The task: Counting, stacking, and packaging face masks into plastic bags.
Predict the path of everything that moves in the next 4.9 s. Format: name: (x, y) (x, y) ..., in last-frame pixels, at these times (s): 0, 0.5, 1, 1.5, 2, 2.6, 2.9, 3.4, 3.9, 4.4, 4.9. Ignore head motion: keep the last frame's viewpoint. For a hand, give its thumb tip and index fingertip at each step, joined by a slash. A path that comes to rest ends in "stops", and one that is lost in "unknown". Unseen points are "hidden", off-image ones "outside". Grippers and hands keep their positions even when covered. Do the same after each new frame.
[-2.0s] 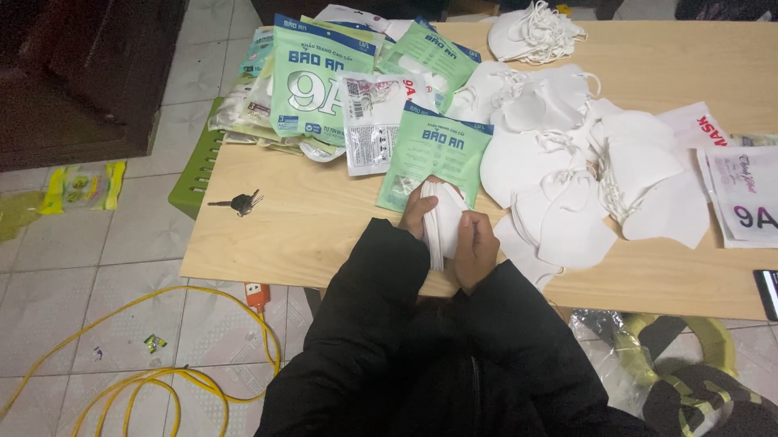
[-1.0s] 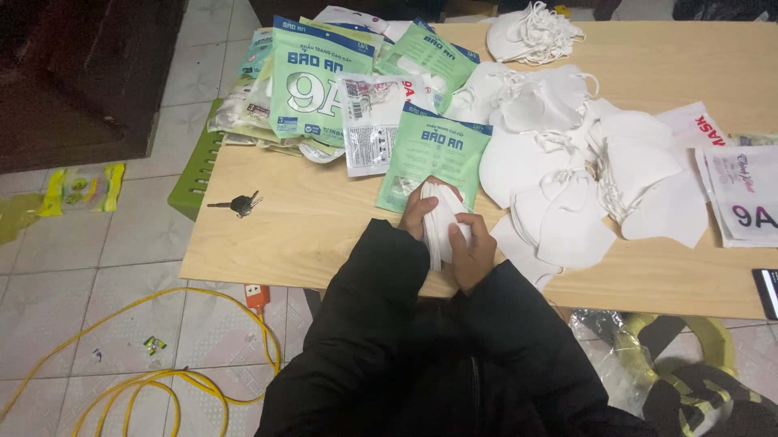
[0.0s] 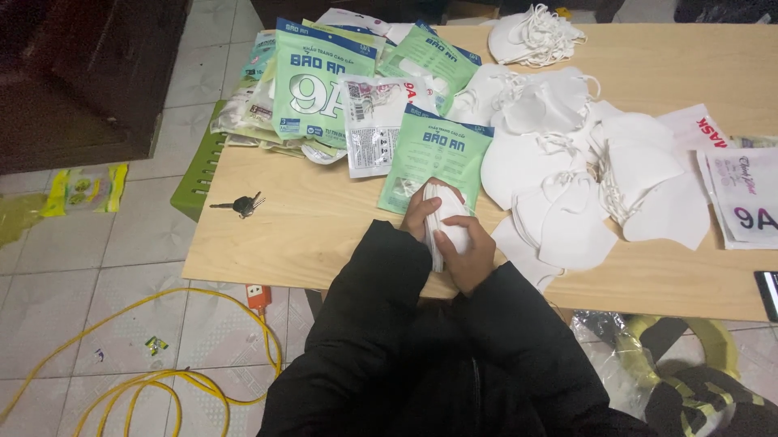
right hand: (438, 230)/(446, 222) (447, 224)/(447, 219) (458, 229)/(467, 216) (446, 234)/(473, 211) (443, 235)/(469, 210) (444, 236)/(469, 210) (446, 235)/(466, 212) (448, 231)/(440, 225) (445, 227)/(445, 224) (457, 228)/(446, 223) (437, 231)/(444, 225)

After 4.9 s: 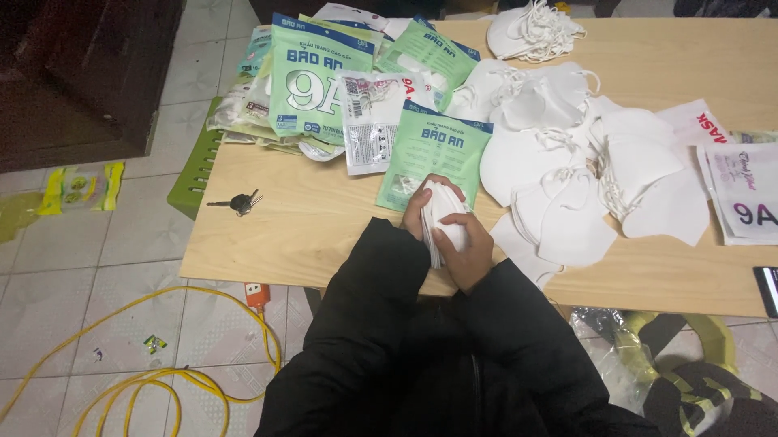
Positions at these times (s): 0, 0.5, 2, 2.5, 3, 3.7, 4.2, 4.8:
right hand: (436, 228)/(443, 222) (449, 227)/(453, 217) (456, 226)/(451, 216) (435, 231)/(439, 225) (438, 234)/(450, 219) (444, 234)/(440, 230) (443, 228)/(443, 228) (451, 232)/(457, 230)

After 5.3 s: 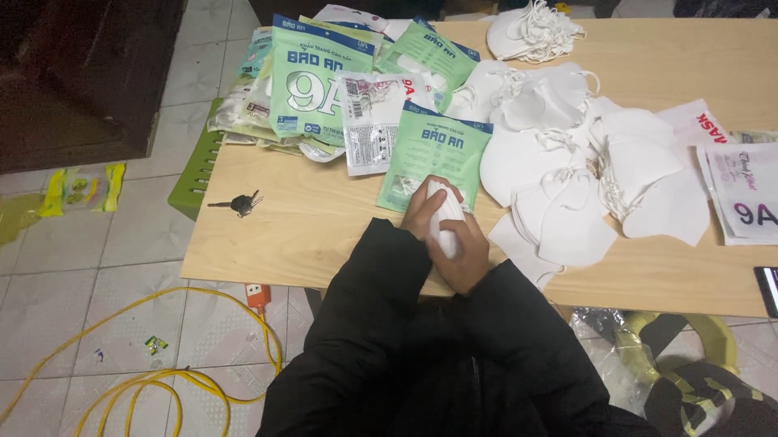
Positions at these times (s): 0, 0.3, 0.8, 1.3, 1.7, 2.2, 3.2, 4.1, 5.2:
stack of white folded face masks: (446, 218) (453, 218) (461, 221) (467, 194) (474, 195) (453, 203) (440, 219) stops
left hand: (442, 192)/(454, 193) (444, 198)/(449, 189) (464, 209)/(461, 192) (451, 191)/(442, 176) (448, 189)/(444, 174) (429, 166)/(435, 164) (440, 185)/(440, 191) (448, 192)/(440, 194) (438, 186)/(443, 194)
right hand: (431, 238)/(439, 229) (463, 222)/(475, 211) (456, 209)/(466, 166) (465, 196)/(489, 171) (468, 191)/(491, 173) (457, 199)/(462, 198) (453, 208)/(451, 201) (445, 222)/(442, 217) (446, 222)/(440, 216)

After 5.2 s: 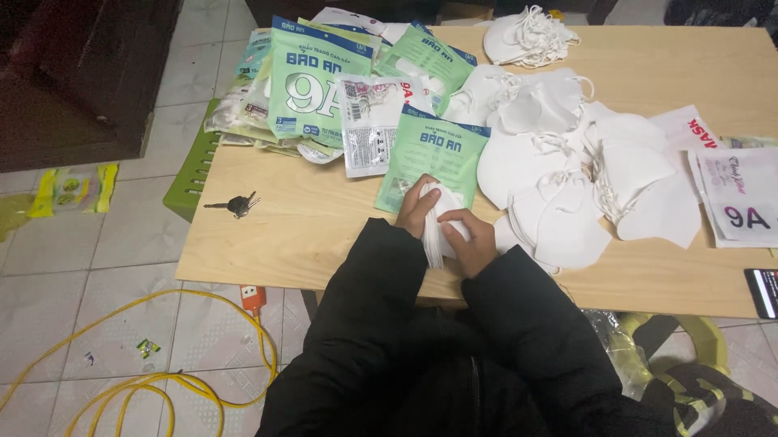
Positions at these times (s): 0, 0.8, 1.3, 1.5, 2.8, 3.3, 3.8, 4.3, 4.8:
right hand: (445, 223)/(439, 217) (459, 220)/(460, 200) (438, 228)/(438, 220) (433, 228)/(439, 218) (435, 227)/(438, 219) (445, 225)/(445, 221) (452, 229)/(445, 219) (433, 228)/(435, 227) (446, 229)/(451, 220)

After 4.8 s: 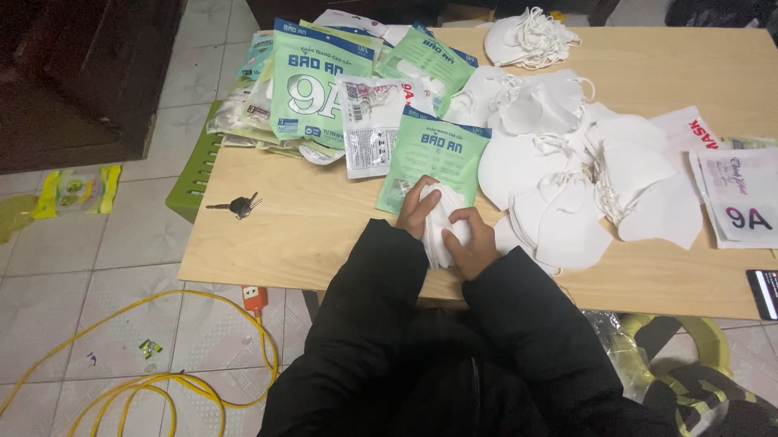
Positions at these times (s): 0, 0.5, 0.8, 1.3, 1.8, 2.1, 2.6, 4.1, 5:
left hand: (439, 189)/(444, 195) (431, 188)/(445, 193) (439, 191)/(443, 194) (439, 189)/(443, 193) (437, 188)/(445, 195) (434, 188)/(444, 195) (429, 183)/(447, 194) stops
right hand: (446, 229)/(452, 221) (453, 225)/(437, 219) (438, 228)/(436, 220) (440, 226)/(441, 222) (448, 230)/(457, 217) (452, 230)/(438, 220) (428, 235)/(438, 222) (430, 235)/(431, 228) (444, 237)/(449, 234)

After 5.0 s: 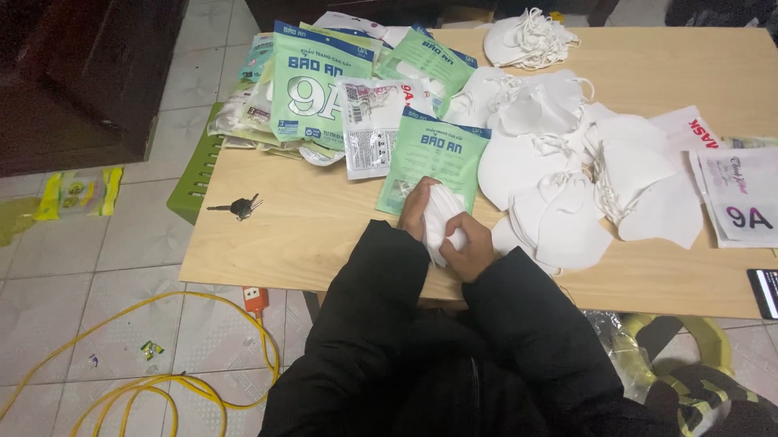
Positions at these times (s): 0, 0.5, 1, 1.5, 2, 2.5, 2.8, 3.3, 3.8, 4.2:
stack of white folded face masks: (444, 222) (444, 221) (451, 215) (459, 228) (481, 210) (474, 230) (467, 247) (419, 236) (437, 231) (382, 222)
white 9A MASK plastic bag with purple lettering: (743, 197) (743, 197) (743, 197) (743, 197) (743, 197) (743, 197) (743, 197) (752, 162) (768, 181) (484, 161)
left hand: (423, 182)/(444, 192) (418, 180)/(442, 189) (446, 204)/(445, 183) (462, 221)/(441, 208) (459, 223)/(417, 176) (464, 228)/(471, 214) (458, 237)/(456, 218) (405, 226)/(398, 213) (422, 220)/(414, 204) (369, 213)/(354, 199)
right hand: (444, 237)/(449, 234) (431, 239)/(431, 234) (479, 224)/(487, 223) (462, 226)/(471, 192) (473, 213)/(481, 191) (479, 239)/(482, 218) (469, 251)/(482, 225) (666, 189)/(680, 191) (731, 191)/(723, 180) (473, 220)/(474, 226)

